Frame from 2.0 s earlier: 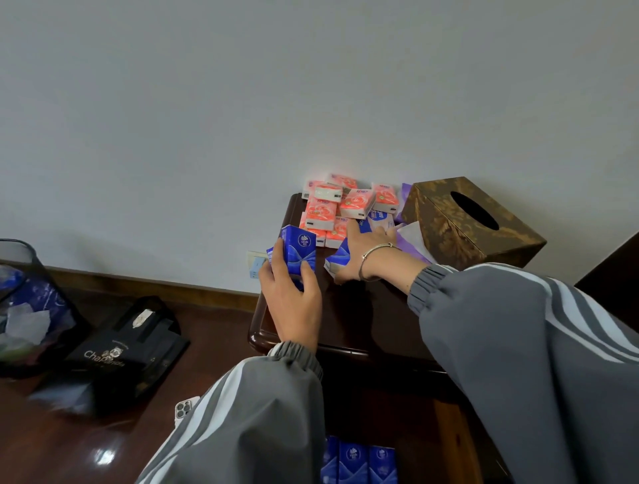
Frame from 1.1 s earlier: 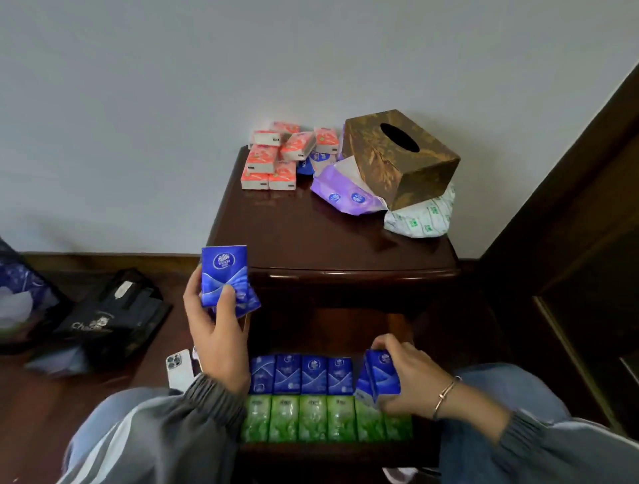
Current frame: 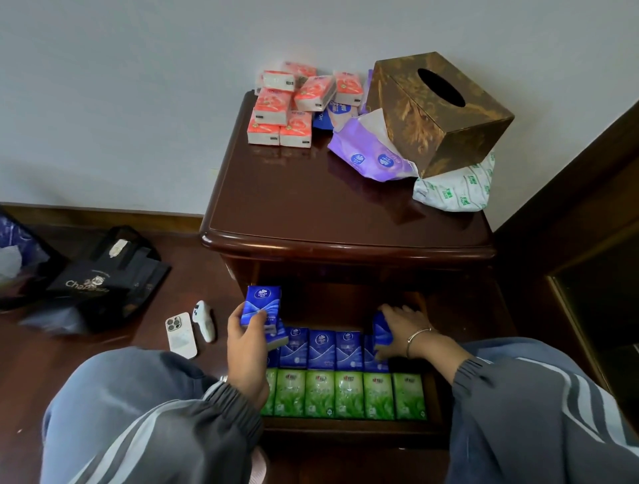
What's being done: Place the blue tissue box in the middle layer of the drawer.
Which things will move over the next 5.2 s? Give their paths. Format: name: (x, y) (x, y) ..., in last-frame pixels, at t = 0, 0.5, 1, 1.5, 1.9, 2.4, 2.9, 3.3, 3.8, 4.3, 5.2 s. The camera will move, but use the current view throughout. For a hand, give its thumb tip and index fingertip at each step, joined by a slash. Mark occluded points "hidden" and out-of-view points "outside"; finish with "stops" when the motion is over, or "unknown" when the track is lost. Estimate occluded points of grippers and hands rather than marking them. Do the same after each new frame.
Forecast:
blue pocket tissue pack: (262, 305) (265, 306) (268, 308) (266, 307) (276, 305) (333, 320) (381, 326) (391, 339) (405, 355) stops
blue pocket tissue pack: (275, 334) (277, 336) (280, 337) (278, 338) (287, 335) (328, 350) (305, 336) (309, 339) (331, 347) (374, 342) (374, 351)
blue pocket tissue pack: (381, 331) (393, 350) (391, 353) hidden hidden hidden (397, 357) (397, 357) hidden hidden hidden
left hand: (263, 311)/(253, 299) (266, 311)/(256, 300) (267, 313)/(258, 301) (268, 313)/(257, 300) (276, 308)/(266, 296) (339, 339)/(321, 321) (303, 330)/(296, 319) (307, 332)/(296, 319) (329, 345)/(325, 336) (266, 350)/(246, 341) (270, 347)/(248, 341)
right hand: (375, 357)/(379, 308) (388, 359)/(386, 323) (387, 363)/(386, 333) (395, 356)/(389, 333) (390, 359)/(382, 346) (339, 325)/(345, 324) (384, 322)/(391, 315) (413, 339)/(404, 327) (333, 347)/(331, 325) (376, 339)/(378, 322) (371, 356)/(372, 323)

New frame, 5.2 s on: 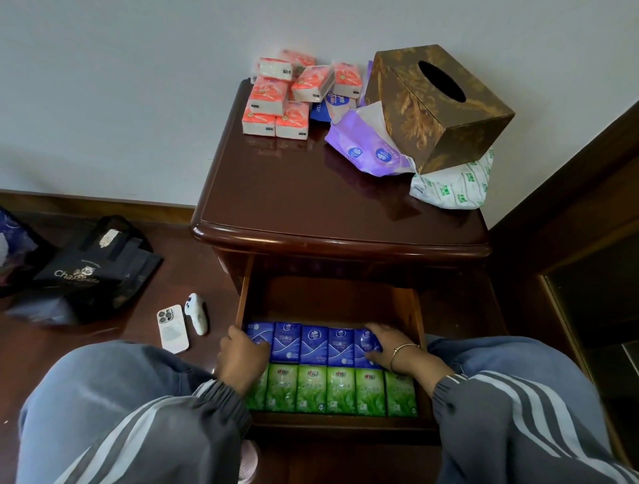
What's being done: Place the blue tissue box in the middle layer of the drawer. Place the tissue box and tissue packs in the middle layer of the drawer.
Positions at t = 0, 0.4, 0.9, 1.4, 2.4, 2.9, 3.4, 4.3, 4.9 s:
brown and gold tissue box: (438, 106) (438, 106) (438, 106) (438, 106) (438, 106) (427, 110) (430, 174) (311, 338) (314, 323)
opened purple soft tissue pack: (367, 143) (367, 143) (367, 143) (367, 143) (355, 148) (319, 137) (191, 144) (133, 280) (151, 279)
left hand: (262, 341)/(240, 336) (256, 333)/(245, 336) (187, 187)/(187, 175) (278, 133)/(258, 104) (317, 156)/(317, 155) (273, 161)/(267, 165) (152, 203)/(152, 207) (124, 322)/(123, 325) (131, 315)/(131, 314)
right hand: (364, 352)/(365, 319) (351, 331)/(345, 303) (335, 200)/(343, 170) (328, 204)/(332, 175) (373, 160)/(373, 169) (407, 155)/(432, 104) (480, 290)/(484, 167) (343, 373)/(326, 330) (357, 343)/(332, 307)

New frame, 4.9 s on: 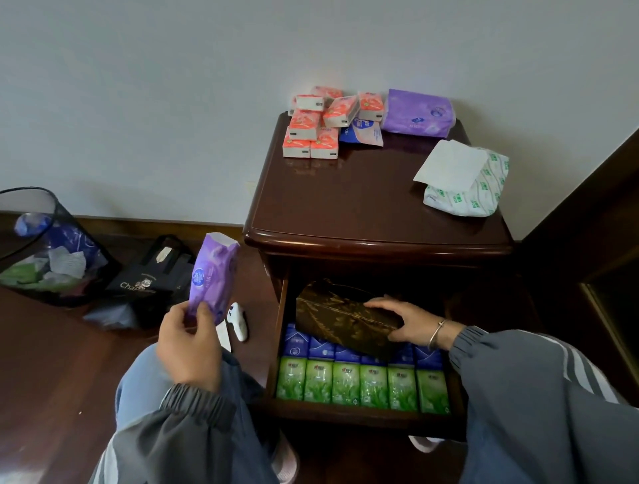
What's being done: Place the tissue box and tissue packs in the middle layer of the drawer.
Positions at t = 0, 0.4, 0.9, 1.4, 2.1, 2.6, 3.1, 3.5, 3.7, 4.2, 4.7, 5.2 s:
brown and gold tissue box: (346, 321) (351, 319) (355, 314) (339, 300) (333, 297) stops
opened purple soft tissue pack: (213, 275) (211, 270) (212, 269) (211, 268) (214, 268) (220, 263) (358, 307) (409, 341) (418, 338) (423, 319) (417, 312) (412, 307)
left hand: (199, 304)/(197, 304) (197, 299)/(197, 300) (199, 296)/(198, 295) (197, 296)/(197, 295) (201, 293)/(200, 294) (211, 290)/(210, 291) (334, 345)/(340, 337) (319, 350)/(304, 315) (296, 362)/(274, 351) (296, 368)/(271, 354) stops
right hand: (388, 339)/(363, 307) (394, 308)/(401, 305) (389, 304)/(393, 334) (379, 292)/(385, 313) (376, 308)/(380, 302) (370, 316)/(379, 307) (398, 272)/(390, 293) (437, 337)/(444, 329) (447, 330)/(449, 325) (462, 319)/(460, 312) (449, 316)/(458, 312) (443, 313)/(440, 308)

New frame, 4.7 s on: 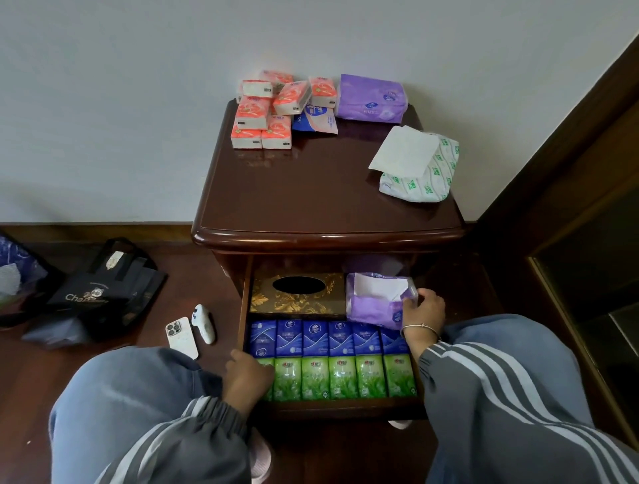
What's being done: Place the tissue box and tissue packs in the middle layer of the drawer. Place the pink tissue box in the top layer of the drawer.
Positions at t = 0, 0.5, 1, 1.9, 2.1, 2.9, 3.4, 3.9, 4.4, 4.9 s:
wooden top drawer: (329, 259) (329, 259) (329, 259) (329, 259) (329, 259) (332, 263) (335, 272) (337, 294) (340, 368) (319, 341)
left hand: (266, 368)/(238, 359) (266, 365)/(236, 358) (267, 366)/(236, 358) (269, 366)/(236, 356) (268, 360)/(237, 354) (233, 278)/(224, 240) (205, 293)/(209, 269) (307, 300)/(307, 267) (311, 351)/(282, 384) (292, 322)/(264, 348)
right hand: (411, 300)/(420, 295) (406, 298)/(403, 293) (402, 293)/(396, 293) (375, 319)/(384, 301) (386, 304)/(386, 295) (419, 276)/(446, 246) (447, 290)/(450, 266) (370, 303)/(376, 268) (387, 367)/(378, 360) (362, 338)/(360, 338)

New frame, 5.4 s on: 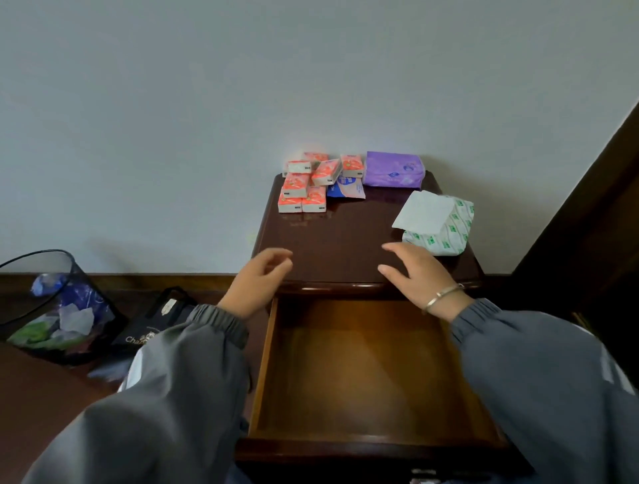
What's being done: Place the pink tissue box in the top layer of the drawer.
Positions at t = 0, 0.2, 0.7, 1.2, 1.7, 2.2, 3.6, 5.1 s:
bunch of three pink tissue packs: (300, 195) (300, 195) (306, 185) (297, 211) (296, 222) (291, 251) (319, 377) (325, 396)
pink pocket tissue pack: (326, 172) (326, 172) (326, 172) (326, 172) (325, 196) (351, 233) (365, 397) (384, 398)
left hand: (291, 260)/(295, 251) (285, 222)/(273, 214) (333, 201)/(315, 170) (315, 233)/(306, 209) (317, 247)/(306, 224) (308, 267)/(299, 248) (353, 372)/(356, 334) (316, 384)/(322, 371)
right hand: (379, 266)/(381, 245) (352, 243)/(364, 222) (345, 245)/(356, 225) (339, 217)/(353, 204) (326, 216)/(334, 205) (354, 244)/(359, 241) (377, 356)/(369, 352) (380, 398)/(367, 367)

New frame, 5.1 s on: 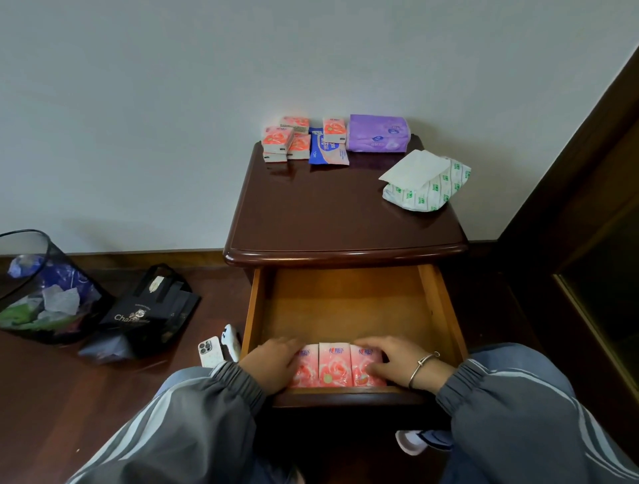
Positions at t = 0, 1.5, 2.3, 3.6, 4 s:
pair of pink tissue packs: (277, 143) (279, 140) (269, 153) (286, 337) (279, 334)
pink pocket tissue pack: (334, 130) (332, 128) (314, 127) (358, 342) (364, 332)
left hand: (300, 353)/(307, 341) (274, 123)/(266, 140) (280, 152)/(270, 150) (288, 333)/(275, 324) (280, 327)/(264, 299)
right hand: (364, 365)/(351, 335) (328, 123)/(335, 111) (321, 132)/(320, 111) (357, 353)/(362, 315) (362, 343)/(373, 307)

